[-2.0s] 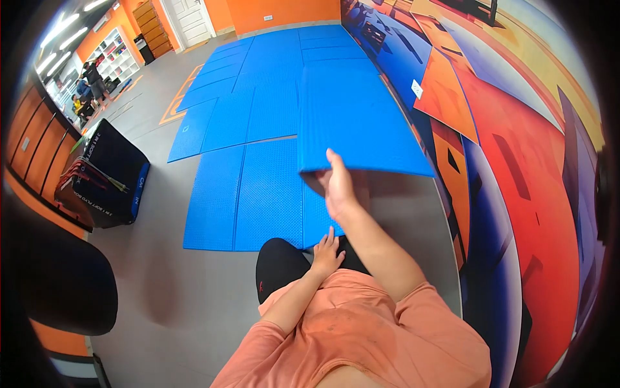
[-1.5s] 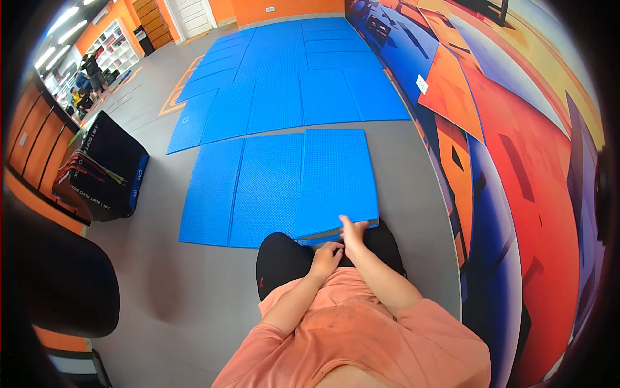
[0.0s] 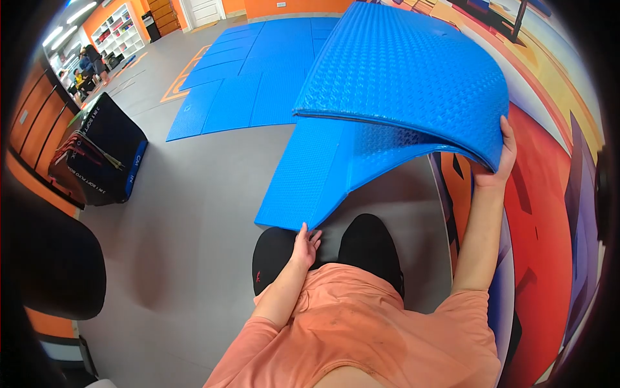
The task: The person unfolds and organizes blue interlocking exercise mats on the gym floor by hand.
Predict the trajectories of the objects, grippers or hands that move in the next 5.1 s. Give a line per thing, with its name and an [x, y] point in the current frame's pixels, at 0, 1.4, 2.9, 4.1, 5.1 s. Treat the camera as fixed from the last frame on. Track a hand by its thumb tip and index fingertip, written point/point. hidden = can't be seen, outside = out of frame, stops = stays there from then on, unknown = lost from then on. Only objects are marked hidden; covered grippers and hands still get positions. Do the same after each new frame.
blue foldable exercise mat: [378, 112] [327, 180] [307, 211] [299, 192] [286, 207]
left hand: [301, 223]/[309, 224] [309, 227]/[310, 226] [220, 259]/[225, 250] [194, 245]/[218, 228] [265, 228]/[265, 242]
right hand: [501, 119]/[484, 102] [344, 223]/[359, 211] [421, 205]/[417, 198] [409, 201]/[406, 193] [367, 230]/[360, 221]

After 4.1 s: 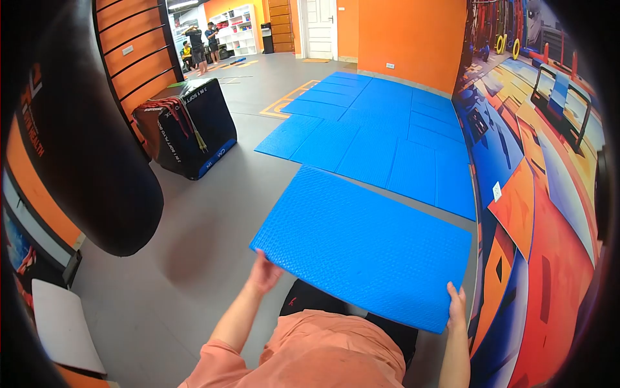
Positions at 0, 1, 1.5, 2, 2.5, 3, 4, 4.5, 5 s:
blue foldable exercise mat: [366, 244] [345, 253] [351, 247] [353, 237] [350, 235] [349, 233] [346, 233] stops
left hand: [258, 247]/[283, 244] [320, 263]/[312, 276] [339, 266]/[326, 270] [342, 261]/[328, 263] stops
right hand: [449, 284]/[449, 277] [405, 298]/[401, 290] [387, 284]/[394, 284] [391, 268]/[396, 275] stops

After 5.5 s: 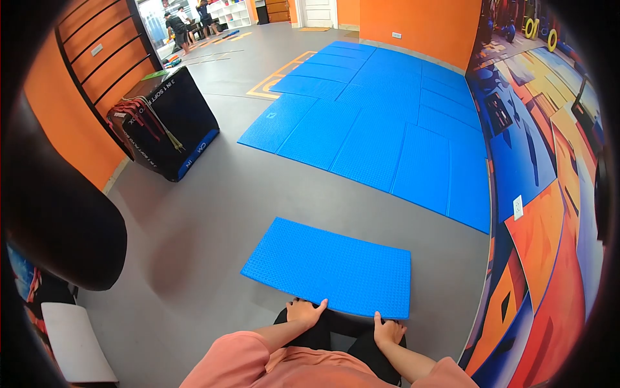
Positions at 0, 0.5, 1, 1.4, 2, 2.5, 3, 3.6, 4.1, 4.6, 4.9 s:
blue foldable exercise mat: [330, 267] [330, 267] [330, 267] [330, 266] [329, 266] [330, 269] [327, 273] [337, 280] [347, 277] [364, 239] [356, 243]
right hand: [378, 315]/[386, 319] [378, 314]/[385, 320] [378, 314]/[386, 320] [378, 315]/[386, 322] [377, 314]/[386, 321] [379, 313]/[387, 322] [379, 316]/[388, 319] [381, 318]/[390, 320] [386, 318]/[392, 322] [393, 283]/[407, 274] [386, 293]/[397, 283]

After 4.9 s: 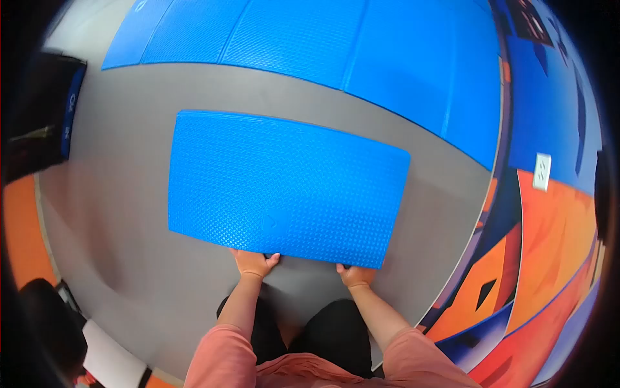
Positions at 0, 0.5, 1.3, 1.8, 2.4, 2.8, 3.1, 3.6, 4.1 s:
blue foldable exercise mat: [286, 184] [284, 190] [287, 191] [282, 178] [301, 306] [375, 382] hidden hidden hidden
left hand: [279, 255]/[261, 231] [281, 259]/[263, 234] [284, 260]/[262, 234] [271, 244]/[266, 237] [280, 384]/[282, 362] outside unknown
right hand: [337, 263]/[354, 246] [334, 263]/[346, 248] [335, 266]/[347, 252] [340, 267]/[361, 251] outside outside unknown

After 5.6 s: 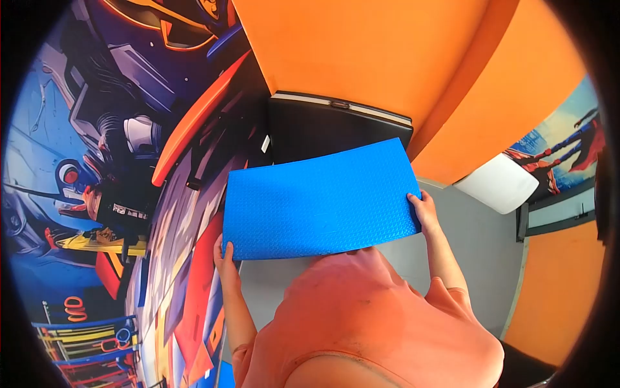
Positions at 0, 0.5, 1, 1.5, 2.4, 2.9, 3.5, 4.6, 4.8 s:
blue foldable exercise mat: [322, 204] [317, 229] [333, 180] [337, 165] [326, 207] stops
left hand: [230, 244]/[223, 234] [234, 242]/[231, 237] [242, 185]/[240, 180] [250, 160]/[246, 155] [256, 203]/[240, 189] [260, 226]/[246, 216] [251, 233]/[250, 235] [297, 228]/[301, 227] [316, 270]/[321, 268]
right hand: [409, 194]/[411, 191] [410, 240]/[414, 233] [423, 206]/[426, 201] [418, 196]/[423, 193] [394, 224]/[413, 219] [395, 223]/[415, 216] [366, 273]/[371, 274] [286, 325]/[291, 327] [280, 341]/[285, 343]

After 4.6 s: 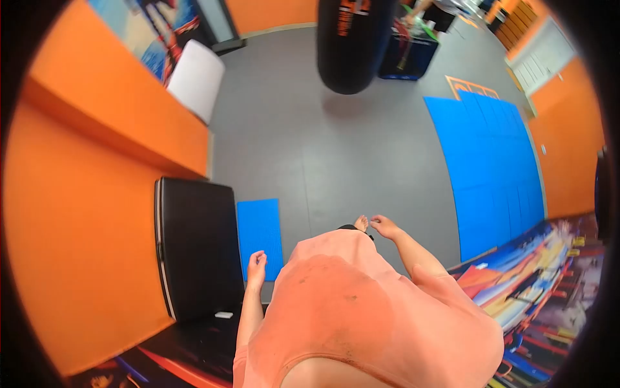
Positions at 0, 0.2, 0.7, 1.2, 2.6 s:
left hand: [265, 254]/[264, 252] [291, 219]/[289, 216] [360, 169]/[357, 170] [364, 147]/[359, 150] [525, 140]/[524, 141]
right hand: [371, 224]/[373, 219] [389, 220]/[390, 215] [445, 232]/[445, 233] [488, 197]/[486, 196] [541, 219]/[541, 223]

